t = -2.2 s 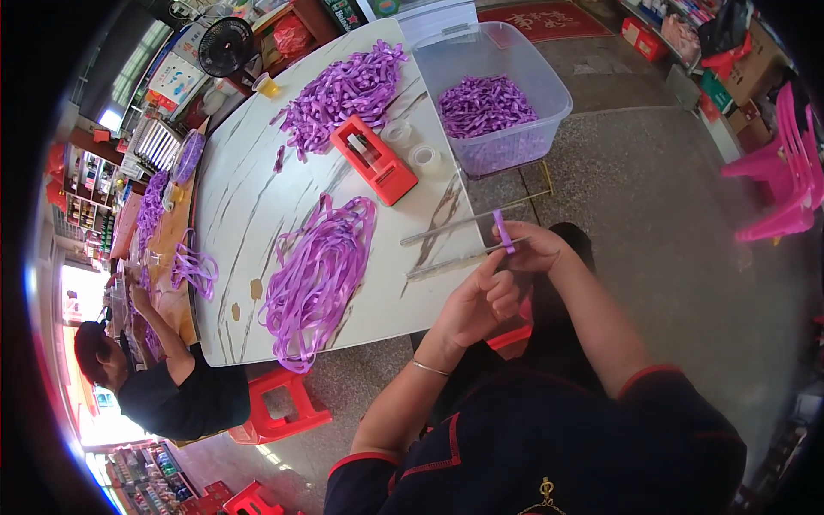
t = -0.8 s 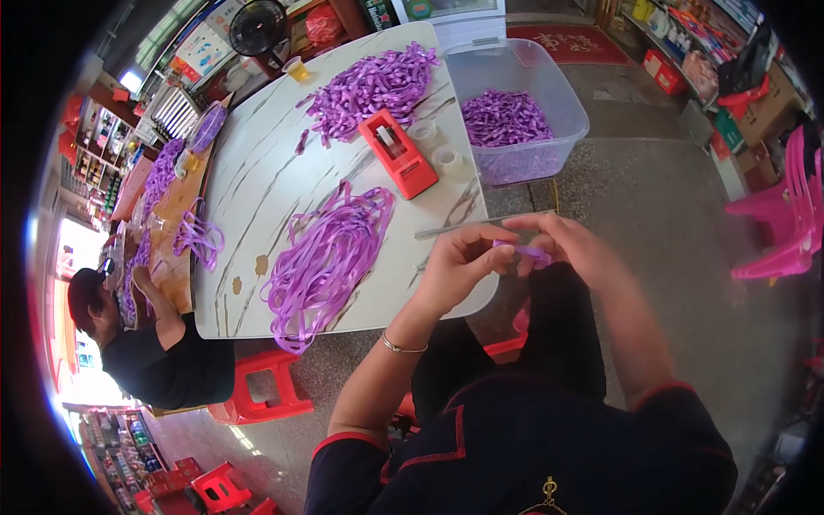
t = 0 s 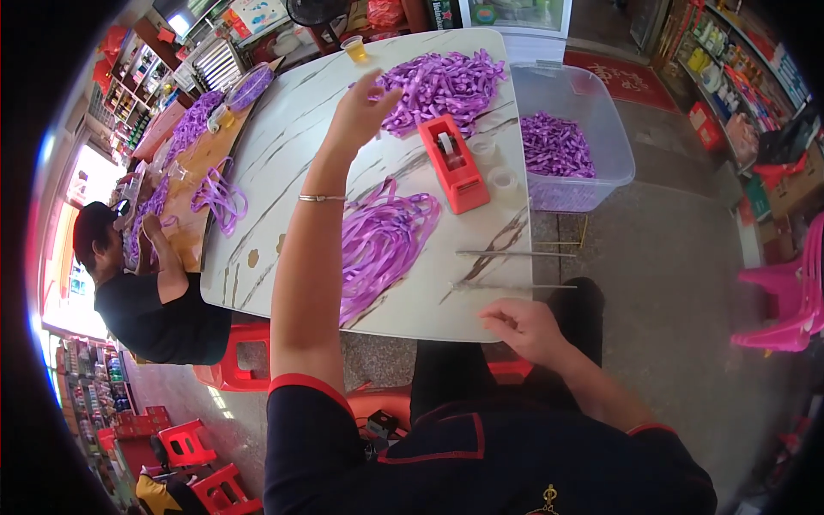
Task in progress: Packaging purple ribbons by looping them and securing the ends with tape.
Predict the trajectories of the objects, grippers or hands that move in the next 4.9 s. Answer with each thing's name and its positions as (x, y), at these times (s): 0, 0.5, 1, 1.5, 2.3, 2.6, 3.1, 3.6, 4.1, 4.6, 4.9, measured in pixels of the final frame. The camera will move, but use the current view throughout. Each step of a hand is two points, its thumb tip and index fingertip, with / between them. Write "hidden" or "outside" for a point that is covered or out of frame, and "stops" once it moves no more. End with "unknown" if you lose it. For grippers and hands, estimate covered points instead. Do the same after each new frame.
long purple ribbon: hidden hidden (370, 190) (267, 116) (567, 365) (560, 365) (533, 377) (541, 374) (556, 330) (588, 325) (589, 323)
left hand: (394, 94)/(382, 83) (357, 195)/(355, 190) (347, 194)/(350, 190) (229, 68)/(230, 62) (558, 300)/(574, 271) (560, 295)/(567, 273) (557, 291)/(561, 296) (560, 293)/(562, 302) (545, 278)/(554, 306) (581, 290)/(591, 307) (589, 302)/(590, 307)
right hand: (489, 321)/(485, 314) (492, 314)/(488, 307) (488, 317)/(486, 311) (489, 314)/(485, 308) (583, 312)/(588, 262) (581, 301)/(586, 278) (576, 300)/(582, 285) (572, 301)/(579, 290) (579, 293)/(575, 281) (610, 297)/(608, 286) (612, 295)/(610, 288)

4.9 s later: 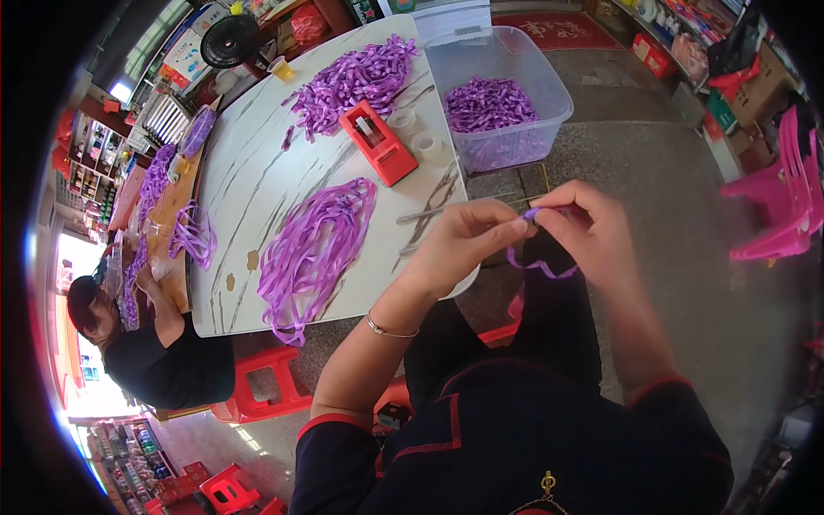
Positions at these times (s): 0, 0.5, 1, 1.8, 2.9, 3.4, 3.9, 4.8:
long purple ribbon: (530, 251) (517, 225) (526, 241) (503, 239) (482, 312) (508, 306) (449, 242) (423, 279)
left hand: (520, 227)/(527, 235) (518, 193)/(529, 199) (485, 159)/(505, 172) (416, 185)/(437, 203) (488, 290)/(493, 304) (474, 275)/(490, 285) (391, 204)/(421, 204) (256, 256)/(266, 256)
right hand: (547, 217)/(545, 210) (525, 226)/(509, 225) (530, 341)/(533, 337) (569, 319)/(571, 305) (498, 294)/(507, 292) (528, 265)/(526, 252) (492, 280)/(481, 290) (567, 261)/(566, 270)

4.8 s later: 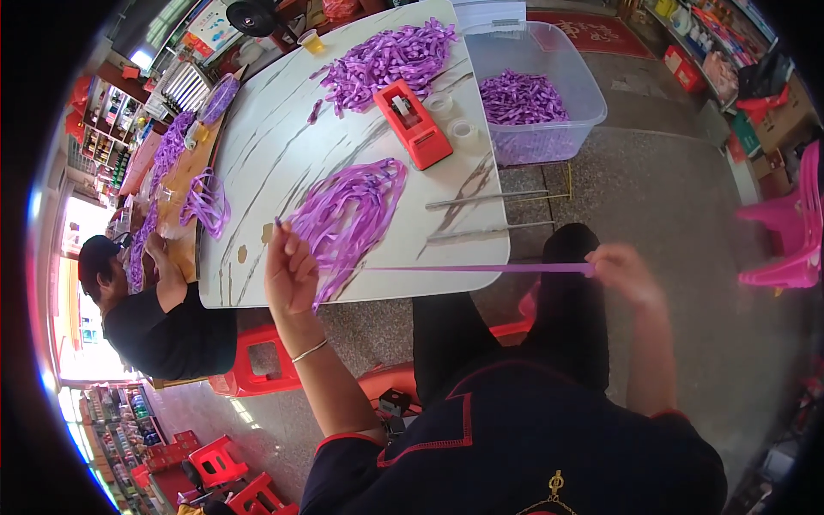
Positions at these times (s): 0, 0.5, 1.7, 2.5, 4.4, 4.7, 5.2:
long purple ribbon: (451, 268) (440, 273) (519, 315) (524, 300) (540, 299) (543, 299) (543, 306)
left hand: (274, 229)/(285, 229) (236, 257)/(245, 252) (501, 298)/(503, 310) (519, 306)/(514, 312) (528, 303)/(528, 303) (525, 294)/(528, 304) (525, 289)/(535, 303)
right hand: (593, 265)/(591, 273) (629, 257)/(629, 258) (549, 298)/(552, 286) (536, 303)/(539, 296) (548, 307)/(549, 284) (562, 304)/(549, 288) (570, 296)/(559, 307)

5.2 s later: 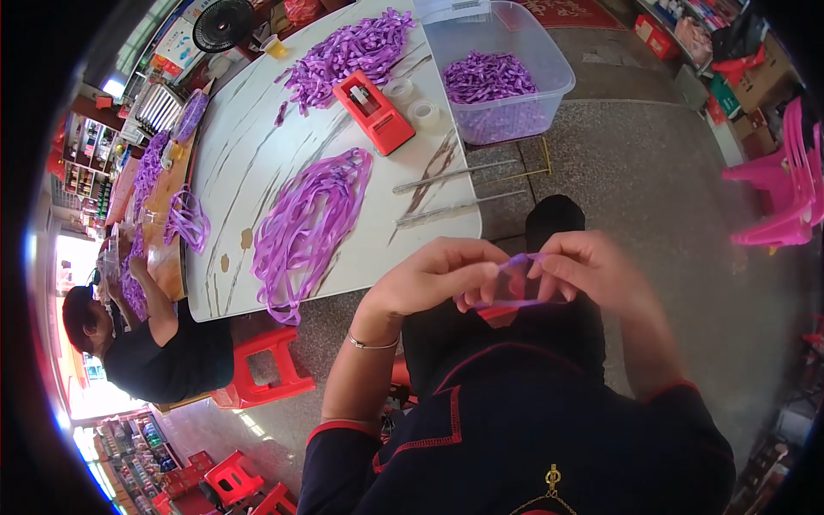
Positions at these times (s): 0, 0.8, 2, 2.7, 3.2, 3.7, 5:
long purple ribbon: (518, 277) (522, 249) (521, 272) (516, 256) (520, 246) (531, 216) (504, 224)
left hand: (494, 260)/(509, 274) (506, 244)/(506, 253) (515, 244)/(515, 250) (506, 239)/(504, 250) (505, 244)/(499, 255) (461, 173)/(463, 163) (490, 165)/(481, 165)
right hand: (544, 264)/(535, 276) (554, 237)/(546, 242) (552, 222)/(539, 249) (532, 238)/(530, 244) (522, 244)/(522, 267) (548, 192)/(544, 206) (522, 291)/(515, 293)

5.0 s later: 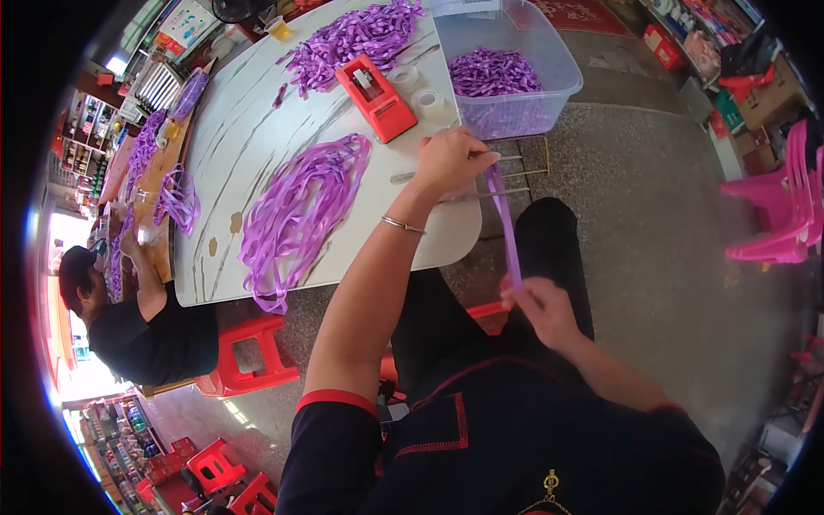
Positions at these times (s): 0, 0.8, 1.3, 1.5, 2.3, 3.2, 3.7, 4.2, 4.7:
long purple ribbon: (505, 221) (511, 260) (511, 259) (511, 257) (528, 134) (500, 199) (512, 225) (495, 159) (494, 170)
left hand: (493, 160)/(484, 160) (492, 156)/(484, 153) (491, 154)/(481, 150) (492, 153)/(482, 150) (492, 161)/(482, 160) (491, 164)/(486, 163) (492, 164)/(484, 163) (479, 148)/(472, 157) (484, 149)/(476, 153)
right hand: (519, 292)/(511, 293) (523, 381)/(514, 374) (525, 375)/(514, 371) (526, 373)/(514, 369) (564, 75)/(528, 80) (497, 196)/(491, 204) (533, 284)/(521, 285) (492, 106)/(478, 121) (493, 132)/(483, 145)

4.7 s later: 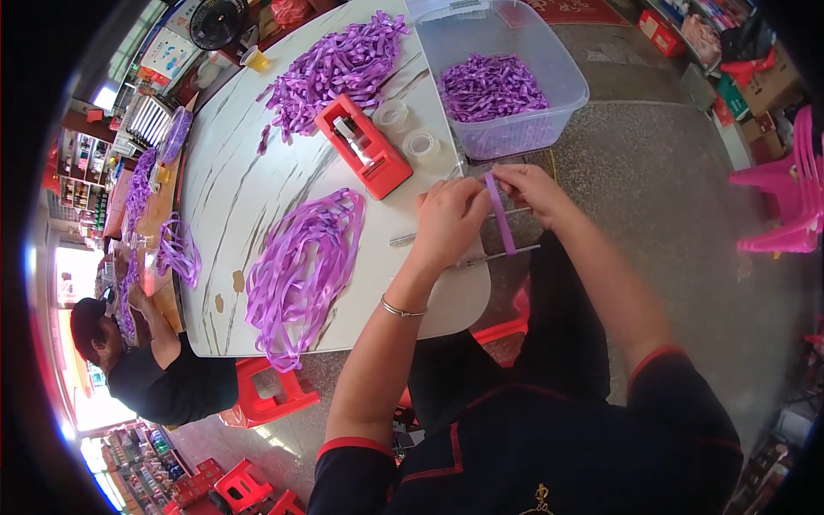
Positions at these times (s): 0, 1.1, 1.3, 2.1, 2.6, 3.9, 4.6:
long purple ribbon: (500, 215) (505, 229) (504, 230) (502, 242) (505, 240) (504, 241) (511, 248)
piece of clear tape: hidden hidden hidden hidden (354, 139) (493, 216) (510, 236)
left hand: (487, 197)/(479, 200) (491, 231)/(496, 226) (488, 274)/(508, 271) (494, 286)/(506, 265) stops
right hand: (496, 169)/(486, 183) (508, 256)/(506, 256) (509, 257)/(508, 258) (471, 169)/(466, 173) (353, 136)/(364, 143) (471, 210)/(483, 214) (498, 235)/(513, 233)

